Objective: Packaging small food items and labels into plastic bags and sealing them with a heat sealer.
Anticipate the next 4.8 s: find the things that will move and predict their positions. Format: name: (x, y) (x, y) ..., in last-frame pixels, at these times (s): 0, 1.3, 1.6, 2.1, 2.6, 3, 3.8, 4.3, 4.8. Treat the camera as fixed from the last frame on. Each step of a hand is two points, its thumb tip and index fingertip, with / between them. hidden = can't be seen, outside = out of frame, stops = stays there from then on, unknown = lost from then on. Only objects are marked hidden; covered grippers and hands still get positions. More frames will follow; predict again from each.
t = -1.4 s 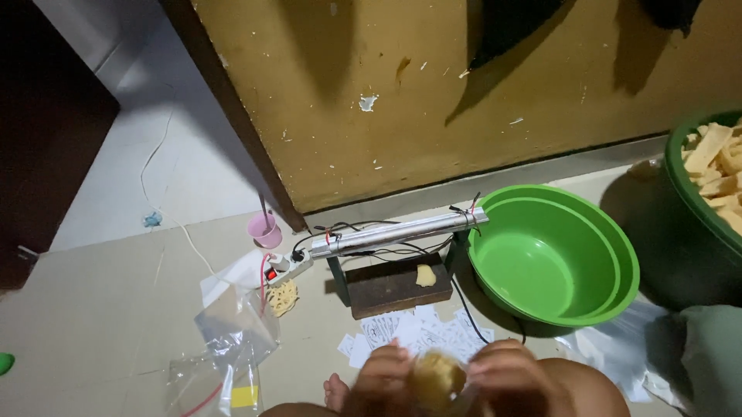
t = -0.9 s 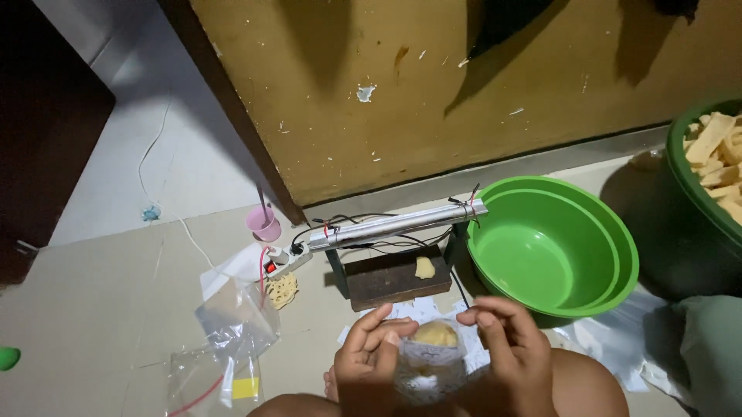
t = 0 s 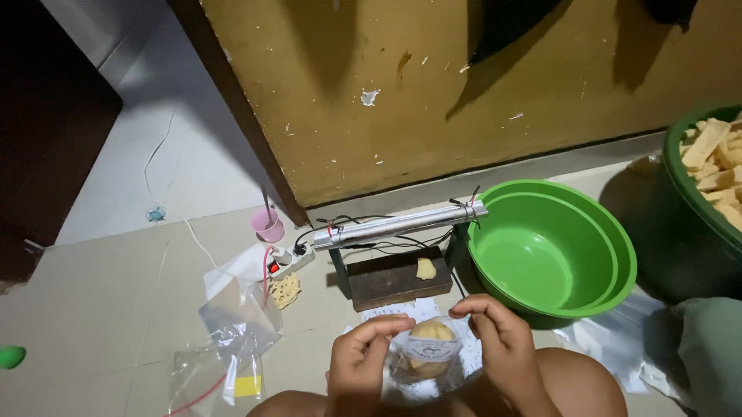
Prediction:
clear plastic bag of yellow crackers: (428, 352) (399, 307) (397, 298) (392, 295) (393, 294) (392, 293) (359, 310) (429, 340) (405, 326)
left hand: (383, 334)/(409, 322) (359, 269)/(362, 266) (358, 258)/(359, 258) (354, 255)/(355, 253) (354, 256)/(356, 254) (352, 258)/(352, 256) (322, 305)/(327, 309) (421, 374)/(388, 300) (362, 313)/(368, 296)
right hand: (478, 311)/(456, 309) (423, 258)/(424, 260) (418, 246)/(423, 254) (413, 242)/(419, 251) (415, 242)/(420, 251) (410, 242)/(417, 250) (458, 290)/(452, 289) (456, 384)/(451, 311) (437, 346)/(433, 285)

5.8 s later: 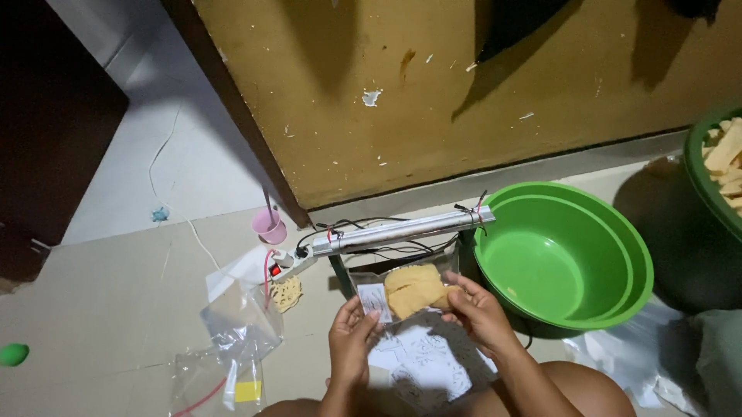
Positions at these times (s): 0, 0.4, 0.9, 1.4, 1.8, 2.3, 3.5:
left hand: (376, 314)/(364, 296) (370, 321)/(366, 305) (352, 314)/(360, 305) (375, 314)/(367, 298) (361, 313)/(367, 304) (375, 313)/(375, 299) (372, 314)/(362, 300)
right hand: (448, 297)/(446, 274) (446, 304)/(444, 288) (458, 294)/(452, 270) (452, 297)/(452, 276) (461, 289)/(445, 281) (455, 296)/(466, 259) (449, 300)/(455, 282)

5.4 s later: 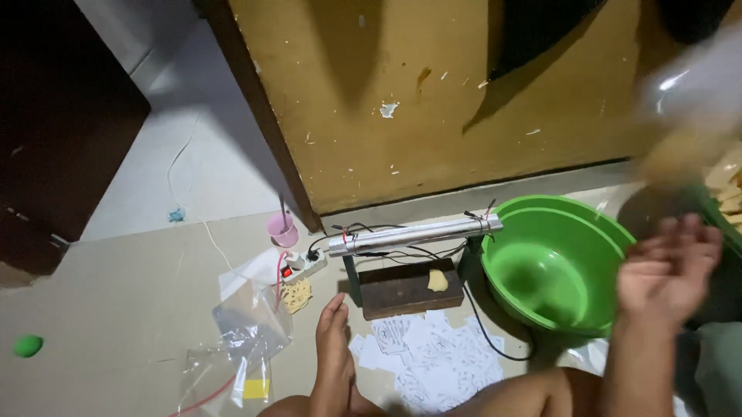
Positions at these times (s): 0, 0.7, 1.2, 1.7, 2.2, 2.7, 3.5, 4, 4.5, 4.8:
clear plastic bag of yellow crackers: hidden hidden hidden hidden hidden hidden (580, 282) (580, 282) (559, 286) (533, 271)
left hand: (343, 308)/(342, 294) (416, 385)/(404, 373) (420, 387)/(407, 376) (430, 386)/(405, 381) (421, 387)/(408, 377) (426, 390)/(412, 381) (434, 386)/(411, 383) (440, 387)/(410, 384) (422, 385)/(408, 375) (436, 366)/(430, 328)
right hand: (694, 246)/(680, 236) (504, 329)/(503, 327) (494, 336)/(492, 322) (496, 336)/(494, 320) (497, 335)/(493, 320) (493, 337)/(491, 320) (491, 318)/(486, 307) (570, 283)/(593, 259) (573, 293)/(585, 293) (591, 295)/(590, 281)

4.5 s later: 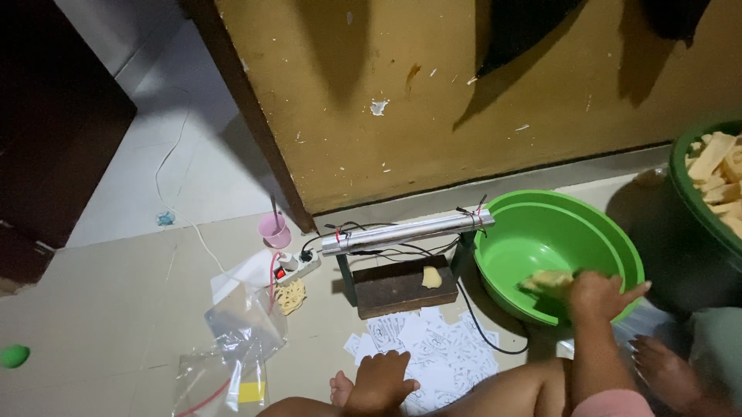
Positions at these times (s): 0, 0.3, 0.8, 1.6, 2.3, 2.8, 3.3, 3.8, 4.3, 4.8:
clear plastic bag of yellow crackers: (550, 281) (520, 269) (416, 355) (373, 317) (366, 332) (375, 335) (401, 346) (420, 354) (421, 355) (420, 362)
small white printed paper label: hidden hidden hidden hidden (430, 331) (437, 338) (472, 287) (464, 275) (449, 303) (448, 316)
left hand: (417, 383)/(403, 373) (431, 364)/(424, 326) (436, 383)/(432, 330) (362, 318)/(366, 290) (392, 326)/(371, 294) (398, 331)/(381, 303) (415, 361)/(396, 318) (427, 374)/(402, 319) (428, 373)/(411, 326) (422, 375)/(410, 327)
right hand: (564, 288)/(576, 287) (582, 289)/(580, 275) (438, 303)/(429, 295) (432, 352)/(426, 342) (434, 328)/(450, 333) (447, 322)/(446, 327) (472, 292)/(472, 281) (469, 282)/(473, 286) (458, 301)/(453, 306) (454, 317)/(453, 325)

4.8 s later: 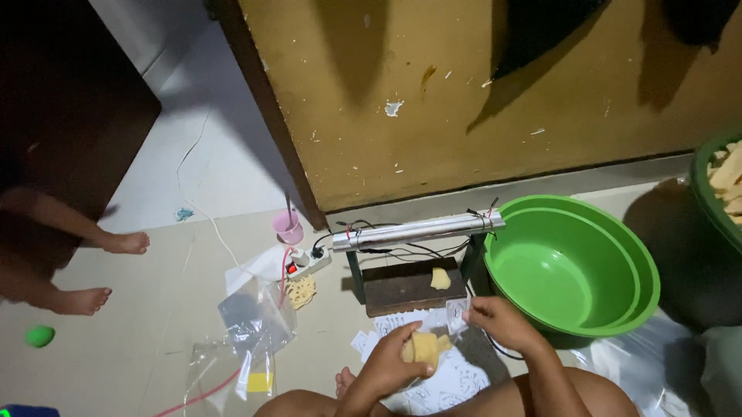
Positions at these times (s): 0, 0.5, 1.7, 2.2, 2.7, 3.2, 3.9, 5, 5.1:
clear plastic bag of yellow crackers: (429, 346) (427, 353) (435, 342) (429, 334) (437, 333) (434, 325) (441, 336) (450, 347) (442, 339)
small white printed paper label: (458, 314) (445, 337) (437, 326) (425, 337) (439, 344) (435, 345) (442, 352) (442, 360) (442, 361)
left hand: (431, 370)/(419, 323) (427, 379)/(421, 326) (429, 366)/(422, 318) (434, 350)/(415, 305) (422, 329)/(422, 301) (406, 312)/(415, 302) (400, 315)/(412, 309) (367, 357)/(422, 340) (403, 332)/(409, 327)
right hand: (464, 315)/(462, 323) (450, 329)/(454, 338) (445, 324)/(443, 335) (467, 293)/(460, 276) (451, 300)/(445, 299) (462, 306)/(455, 300) (487, 307)/(479, 311) (495, 365)/(493, 348) (492, 314)/(487, 320)

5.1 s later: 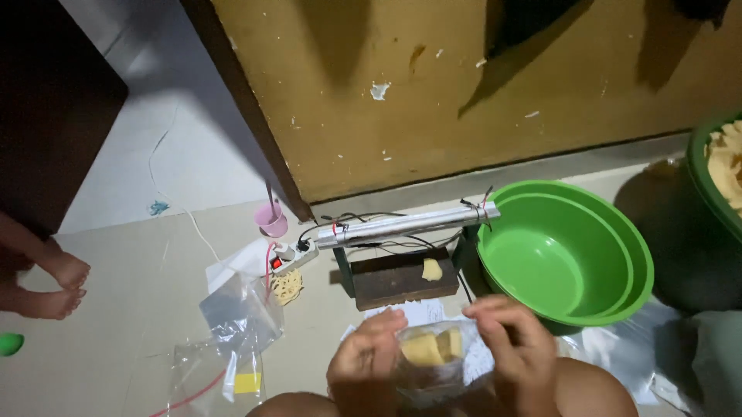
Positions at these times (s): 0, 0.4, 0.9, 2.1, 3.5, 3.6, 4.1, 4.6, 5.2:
clear plastic bag of yellow crackers: (431, 351) (425, 342) (418, 317) (397, 307) (401, 316) (402, 320) (421, 327) (418, 332) (413, 328)
small white printed paper label: (432, 375) (428, 352) (418, 328) (395, 293) (403, 330) (404, 334) (417, 317) (414, 325) (408, 316)
left hand: (389, 346)/(397, 340) (389, 315)/(409, 319) (398, 308)/(400, 292) (356, 260)/(357, 259) (385, 295)/(388, 297) (376, 310)/(379, 310) (382, 301)/(369, 276) (398, 314)/(391, 294) (366, 303)/(372, 293)
right hand: (485, 322)/(479, 328) (466, 301)/(454, 298) (444, 298)/(441, 291) (420, 253)/(423, 258) (398, 297)/(392, 292) (422, 299)/(411, 297) (429, 346)/(431, 296) (423, 346)/(425, 308) (437, 333)/(430, 299)

